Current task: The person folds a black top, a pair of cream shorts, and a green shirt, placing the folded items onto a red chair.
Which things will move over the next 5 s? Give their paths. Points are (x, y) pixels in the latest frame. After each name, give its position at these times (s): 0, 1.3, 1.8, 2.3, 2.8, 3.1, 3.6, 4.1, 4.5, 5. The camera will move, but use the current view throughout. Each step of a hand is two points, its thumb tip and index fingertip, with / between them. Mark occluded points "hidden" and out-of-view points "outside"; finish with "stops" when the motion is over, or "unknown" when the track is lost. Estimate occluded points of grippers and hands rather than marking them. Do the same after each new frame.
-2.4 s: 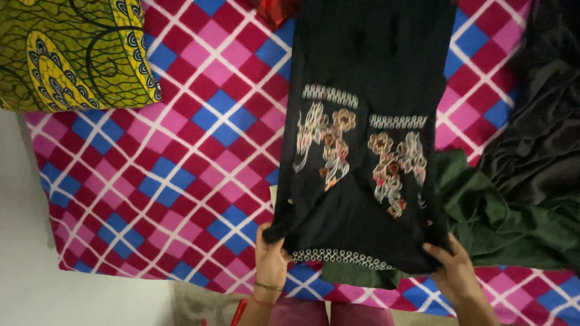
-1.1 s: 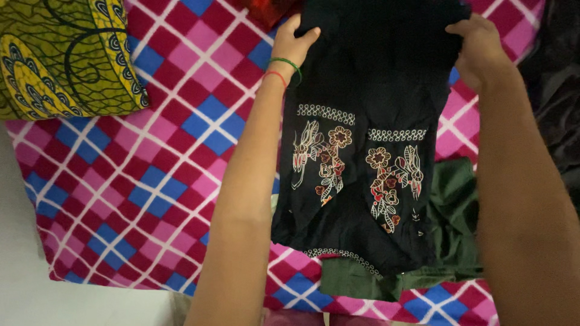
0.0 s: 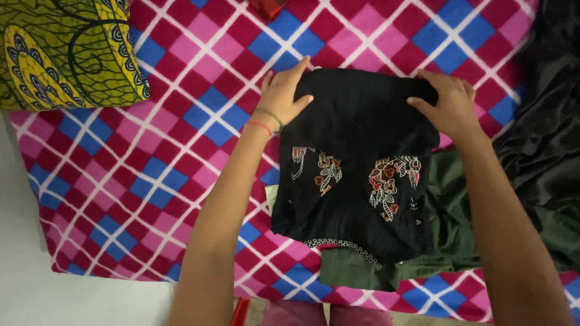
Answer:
black embroidered top: (355, 161) (367, 79) (360, 82) (361, 96) (356, 104) (361, 94) (370, 47) (368, 42) (363, 45) (369, 50)
left hand: (313, 94)/(308, 56) (285, 9)/(279, 13) (295, 41)/(293, 43) (287, 91)/(273, 83) (292, 165)/(291, 164) (278, 120)/(287, 117) (286, 26)/(279, 5) (328, 24)/(322, 13) (314, 36)/(307, 21) (303, 22)/outside
right hand: (413, 99)/(423, 72) (475, 1)/outside (459, 37)/(458, 42) (443, 96)/(448, 93) (418, 168)/(429, 175) (457, 141)/(466, 124) (460, 36)/(475, 11) (394, 30)/(406, 12) (435, 3)/outside (443, 41)/(466, 30)

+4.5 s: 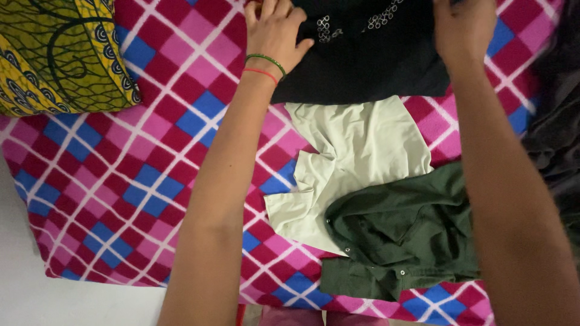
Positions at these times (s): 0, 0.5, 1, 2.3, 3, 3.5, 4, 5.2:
black embroidered top: (362, 51) (368, 54) (358, 67) (212, 195) (197, 199) stops
cream shorts: (346, 158) (346, 158) (346, 158) (346, 158) (346, 158) (383, 154) (470, 101) (364, 130)
left hand: (308, 37)/(300, 20) (297, 20)/outside (281, 48)/(276, 35) (166, 209)/(147, 196) (287, 189)/(278, 171) (326, 170)/(319, 158) (299, 145)/(293, 114) (279, 185)/(263, 164)
right hand: outside (449, 39)/(473, 26) (431, 52)/(441, 32) (285, 198)/(288, 175) (403, 156)/(428, 134) (457, 160)/(465, 145) unknown

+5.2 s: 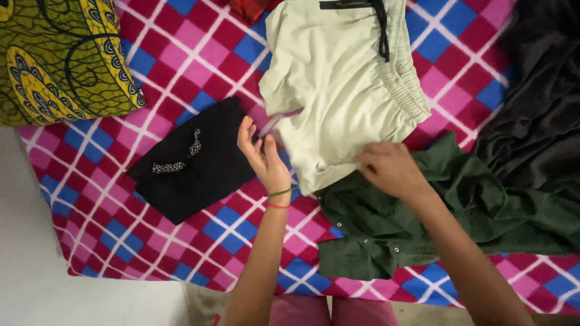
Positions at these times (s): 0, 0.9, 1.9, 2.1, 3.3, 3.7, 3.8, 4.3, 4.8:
cream shorts: (344, 86) (324, 76) (343, 128) (376, 182) (434, 9) outside outside (374, 6) (356, 34)
left hand: (271, 142)/(254, 122) (363, 125)/(357, 101) (242, 162)/(256, 125) (246, 187)/(270, 155) (376, 17)/outside outside outside (345, 74)/(348, 49) (337, 92)/(328, 63)
right hand: (365, 170)/(357, 160) (390, 100)/(398, 57) (459, 128)/(461, 117) (461, 124)/(462, 114) (479, 11)/outside outside outside (411, 82)/(405, 49) (396, 96)/(390, 69)

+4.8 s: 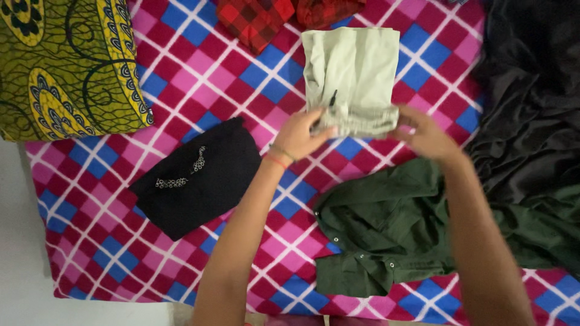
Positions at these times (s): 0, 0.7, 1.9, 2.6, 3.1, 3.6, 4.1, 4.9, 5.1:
cream shorts: (352, 81) (356, 58) (225, 123) (223, 160) stops
dark green button shirt: (421, 225) (421, 225) (421, 225) (421, 225) (460, 215) (433, 145) (419, 143) (515, 182) outside
left hand: (335, 129)/(327, 104) (340, 111)/(345, 73) (211, 175)/(211, 156) (357, 217)/(348, 186) (338, 188)/(338, 172) (272, 126)/(253, 107) (373, 190)/(380, 169) (337, 98)/(350, 68) (385, 135)/(394, 71)
right hand: (389, 134)/(383, 110) (359, 104)/(364, 63) (292, 155)/(287, 136) (393, 199)/(399, 175) (415, 186)/(421, 171) (452, 193)/(460, 190) (437, 188)/(442, 174) (572, 134)/(564, 114) outside

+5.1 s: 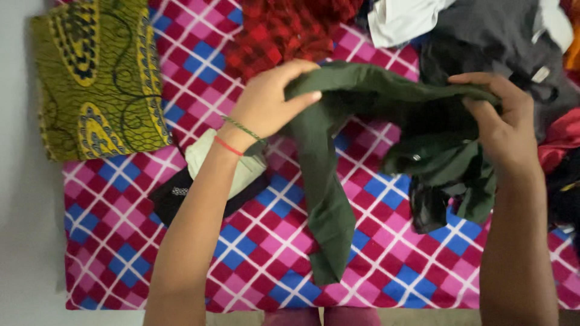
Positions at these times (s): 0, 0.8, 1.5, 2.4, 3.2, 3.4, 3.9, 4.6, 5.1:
dark green button shirt: (381, 118) (514, 215) (440, 224) (486, 178) (445, 176) (486, 137) (434, 134) (439, 72) (398, 97)
left hand: (312, 93)/(313, 68) (294, 126)/(304, 64) (480, 229)/(489, 199) (451, 317)/(451, 192) (427, 207)/(417, 170) (380, 188)/(374, 170) (316, 36)/(327, 17) (350, 140)/(352, 129) (333, 216)/(337, 196)
right hand: (480, 104)/(467, 83) outside (498, 199)/(500, 180) outside outside unknown

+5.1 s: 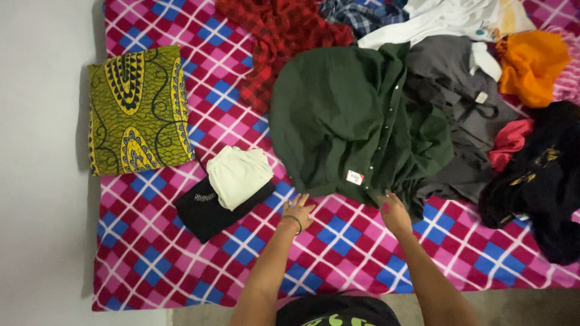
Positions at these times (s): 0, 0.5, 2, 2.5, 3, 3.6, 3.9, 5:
cream shorts: (239, 177) (244, 171) (247, 160) (264, 151) (305, 170) (372, 222) (444, 245) outside
left hand: (311, 219)/(314, 203) (244, 195)/(234, 191) (233, 166)/(242, 165) (253, 159)/(271, 152) (279, 167)/(274, 152) (334, 196)/(331, 174) (395, 208)/(390, 182) (523, 240)/(511, 211)
right hand: (381, 206)/(378, 194) (328, 199)/(326, 193) (271, 152)/(272, 150) (290, 144)/(283, 136) (341, 157)/(337, 153) (403, 216)/(405, 195) (476, 239)/(474, 216) outside

